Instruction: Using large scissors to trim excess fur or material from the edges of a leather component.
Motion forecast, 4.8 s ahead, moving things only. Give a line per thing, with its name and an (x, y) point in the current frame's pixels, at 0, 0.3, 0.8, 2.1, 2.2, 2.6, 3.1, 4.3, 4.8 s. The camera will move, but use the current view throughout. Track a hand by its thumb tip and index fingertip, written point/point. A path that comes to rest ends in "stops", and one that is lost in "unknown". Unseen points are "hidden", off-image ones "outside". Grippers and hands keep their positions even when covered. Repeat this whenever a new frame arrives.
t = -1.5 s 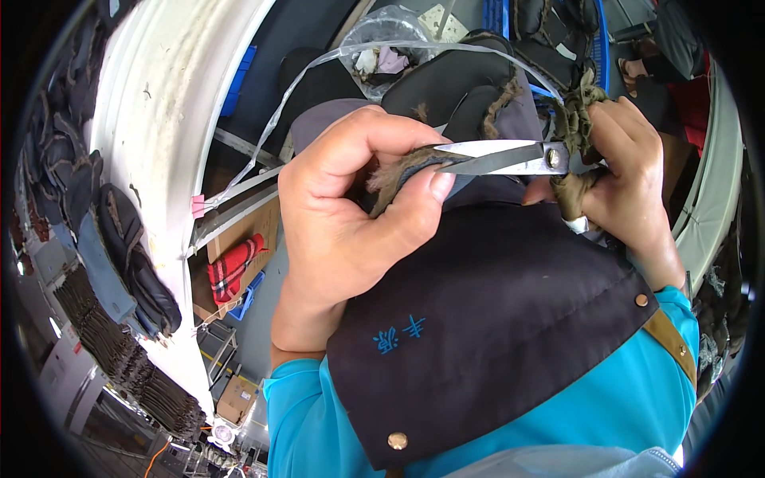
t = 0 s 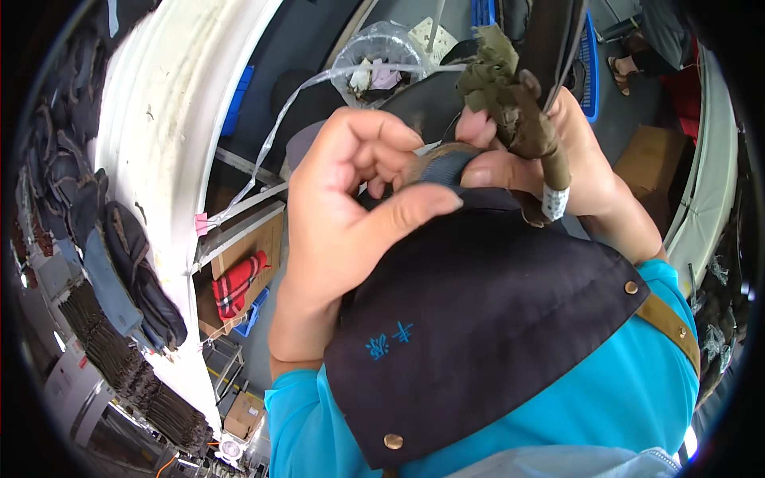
large scissors with cloth-wrapped handles: (528, 93) (585, 51) (586, 86) (566, 124) (565, 127) (556, 184) (540, 187) stops
dark blue fur-edged leather piece: (440, 165) (389, 136) (431, 131) (434, 164) (429, 164) (428, 166) (432, 167) (438, 163) (440, 164)
left hand: (453, 199)/(406, 135) (313, 195)/(278, 151) (343, 145)/(336, 124) (442, 189)/(435, 167) (431, 190)/(428, 160) (446, 195)/(435, 172) (454, 204)/(441, 175) (443, 188)/(437, 174) (455, 194)/(449, 184)
right hand: (473, 182)/(469, 130) (527, 86)/(530, 52) (560, 84)/(554, 80) (556, 226)/(531, 128) (572, 270)/(555, 135) (564, 236)/(570, 159) (545, 247)/(559, 167) (545, 215)/(556, 186) (553, 204)/(559, 178)

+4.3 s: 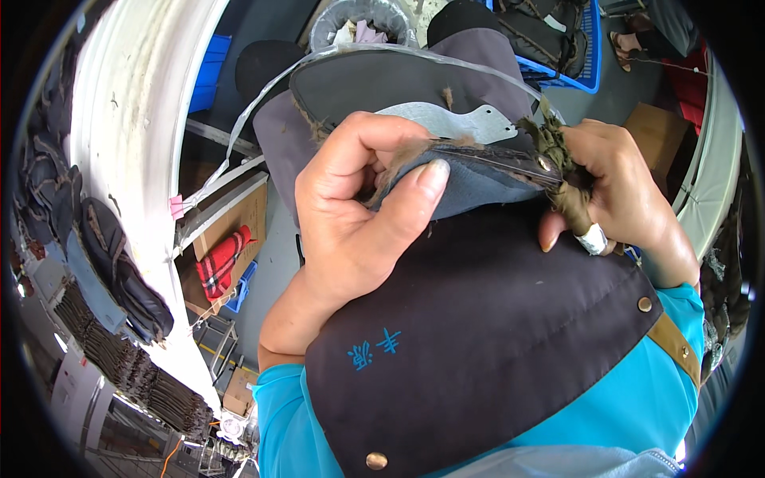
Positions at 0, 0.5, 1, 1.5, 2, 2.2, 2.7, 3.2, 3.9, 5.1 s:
large scissors with cloth-wrapped handles: (546, 164) (547, 163) (545, 166) (543, 167) (543, 177) (546, 176) (550, 186) (565, 163) (556, 156) (554, 165)
dark blue fur-edged leather piece: (430, 134) (433, 135) (441, 137) (441, 138) (439, 147) (438, 146) (447, 129) (450, 149) (469, 153) (461, 147)
left hand: (437, 166)/(428, 148) (451, 174)/(444, 160) (453, 174)/(443, 163) (450, 189)/(442, 173) (452, 205)/(441, 192) (449, 207)/(438, 194) (449, 193)/(437, 152) (476, 174)/(461, 158) (474, 176)/(473, 160) (476, 193)/(471, 180)
right hand: (553, 198)/(568, 165) (563, 186)/(573, 156) (554, 193)/(575, 173) (556, 196)/(563, 160) (556, 202)/(578, 172) (564, 198)/(563, 164) (553, 237)/(572, 215) (557, 218)/(580, 190) (563, 228)/(557, 147) (568, 191)/(581, 143)

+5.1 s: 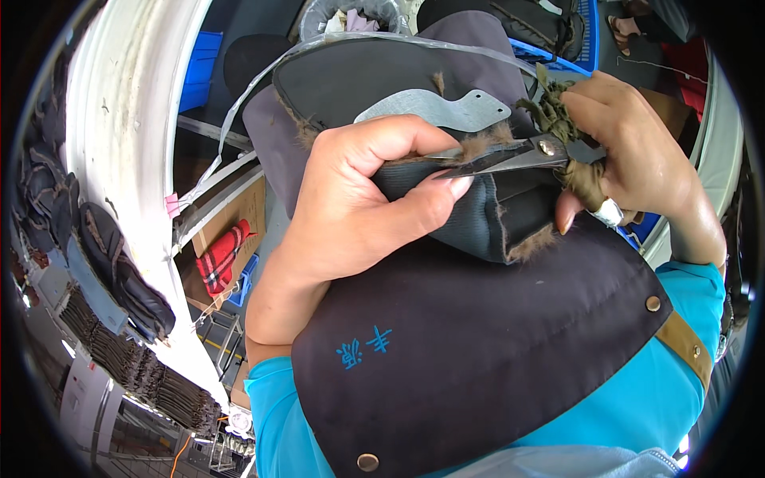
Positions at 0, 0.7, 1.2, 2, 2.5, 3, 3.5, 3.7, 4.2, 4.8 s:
large scissors with cloth-wrapped handles: (547, 148) (549, 152) (551, 152) (536, 154) (535, 153) (539, 144) (554, 40) (536, 31) (566, 141) (552, 142)
dark blue fur-edged leather piece: (442, 131) (436, 138) (435, 138) (430, 144) (423, 143) (418, 139) (372, 132) (360, 135) (371, 148) (387, 149)
left hand: (460, 179)/(455, 165) (456, 190)/(449, 178) (452, 192)/(440, 185) (455, 201)/(437, 191) (453, 200)/(434, 191) (440, 196)/(431, 187) (415, 166)/(412, 144) (410, 168)/(394, 146) (427, 206)/(420, 174) (434, 204)/(429, 181)
right hand: (563, 175)/(576, 124) (577, 163)/(586, 126) (580, 170)/(601, 130) (575, 172)/(585, 122) (580, 164)/(599, 130) (564, 170)/(589, 121) (564, 22)/(534, 80) (541, 21)/(522, 76) (590, 236)/(586, 133) (576, 185)/(612, 111)

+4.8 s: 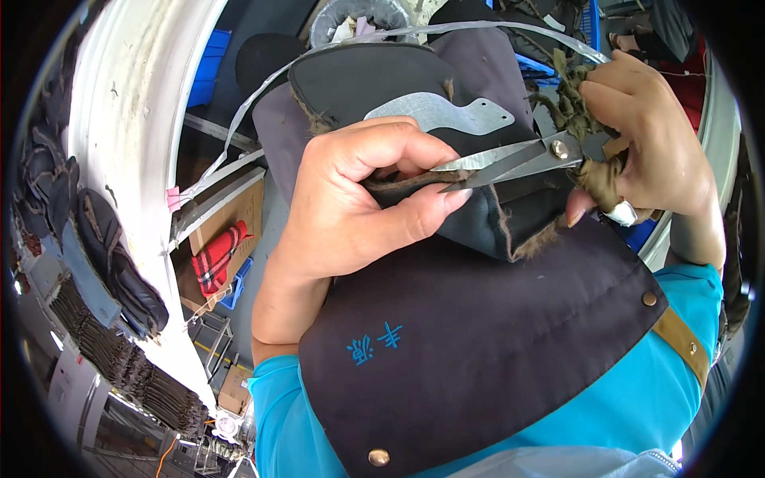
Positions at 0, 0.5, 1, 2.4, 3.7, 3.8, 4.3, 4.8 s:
large scissors with cloth-wrapped handles: (559, 149) (556, 148) (558, 133) (569, 35) (497, 45) (498, 44) (485, 45) (500, 48)
dark blue fur-edged leather piece: (442, 131) (440, 135) (445, 126) (116, 43) (75, 257) stops
right hand: (580, 190)/(615, 122) (585, 156)/(610, 117) (575, 151)/(588, 116) (553, 9)/(548, 29) (476, 42)/(483, 56) (477, 45)/(484, 59) (470, 46)/(478, 59) (478, 46)/(486, 60)

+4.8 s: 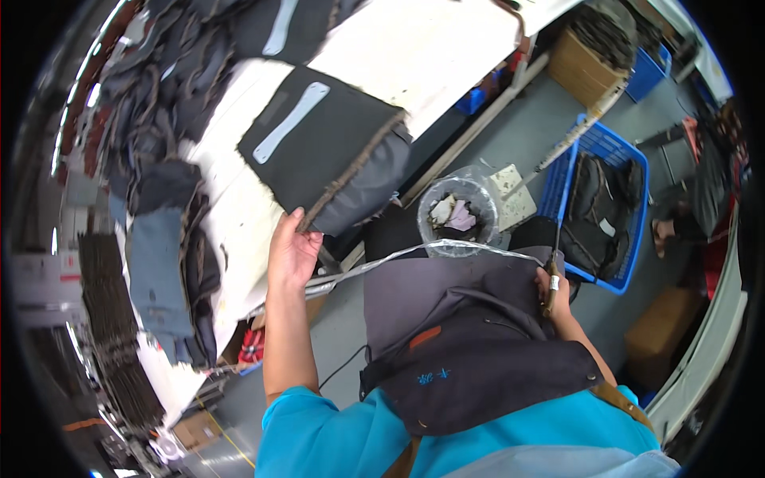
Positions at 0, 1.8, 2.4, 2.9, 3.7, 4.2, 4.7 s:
large scissors with cloth-wrapped handles: (552, 272) (530, 349) (470, 348) (469, 355) (528, 381) (516, 383) (510, 383)
dark blue fur-edged leather piece: (325, 149) (443, 465) (439, 441) (437, 421) (440, 405) (444, 409) (448, 411)
left hand: (298, 208)/(302, 203) (454, 411)/(437, 393) (443, 395)/(434, 377) (440, 397)/(447, 385) (443, 394)/(445, 382) (443, 405)/(444, 385) (447, 399)/(447, 384)
right hand: (538, 269)/(539, 280) (482, 401)/(482, 354) (461, 388)/(452, 348) (454, 404)/(465, 388) (517, 410)/(539, 377) (520, 400)/(533, 370) (518, 399)/(526, 374)

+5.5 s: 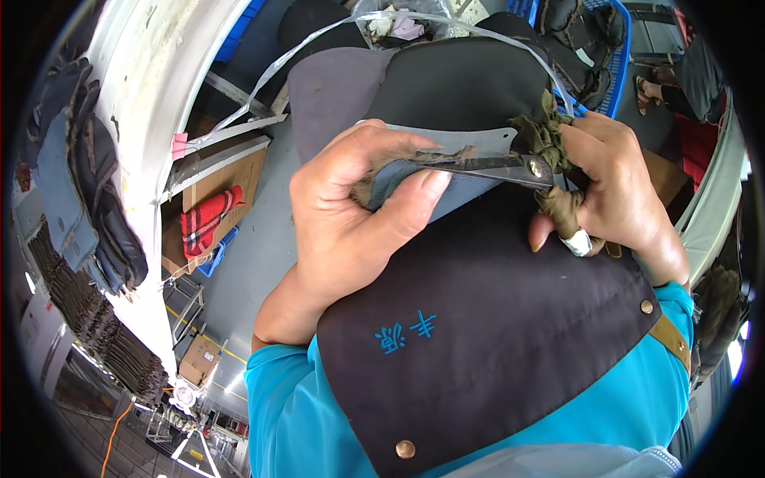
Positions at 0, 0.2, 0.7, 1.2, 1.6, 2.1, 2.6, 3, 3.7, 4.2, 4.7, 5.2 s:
large scissors with cloth-wrapped handles: (535, 170) (536, 171) (537, 177) (546, 173) (549, 164) (552, 152) (553, 163) (552, 174) (550, 182) (553, 191) (562, 191) (568, 184)
dark blue fur-edged leather piece: (454, 131) (454, 134) (455, 138) (457, 127) (470, 121) (487, 126) (483, 135) (476, 139) (476, 144) (471, 150) (465, 144) (480, 143)
left hand: (435, 185)/(431, 150) (438, 188)/(435, 156) (452, 194)/(446, 168) (442, 189)/(432, 151) (461, 157)/(449, 130) (466, 162)/(473, 132) (466, 184)/(471, 136) (466, 189)/(469, 158) (478, 202)/(473, 181) (472, 213)/(469, 189) (469, 221)/(458, 184) (485, 225)/(482, 192)
right hand: (545, 191)/(568, 162) (545, 196)/(564, 159) (547, 198)/(562, 165) (541, 212)/(560, 189) (539, 217)/(560, 190) (563, 180)/(574, 146) (553, 190)/(565, 172) (552, 207)/(572, 186) (554, 215)/(572, 190) (562, 223)/(583, 201) (565, 248)/(585, 209) (585, 211)/(600, 171)

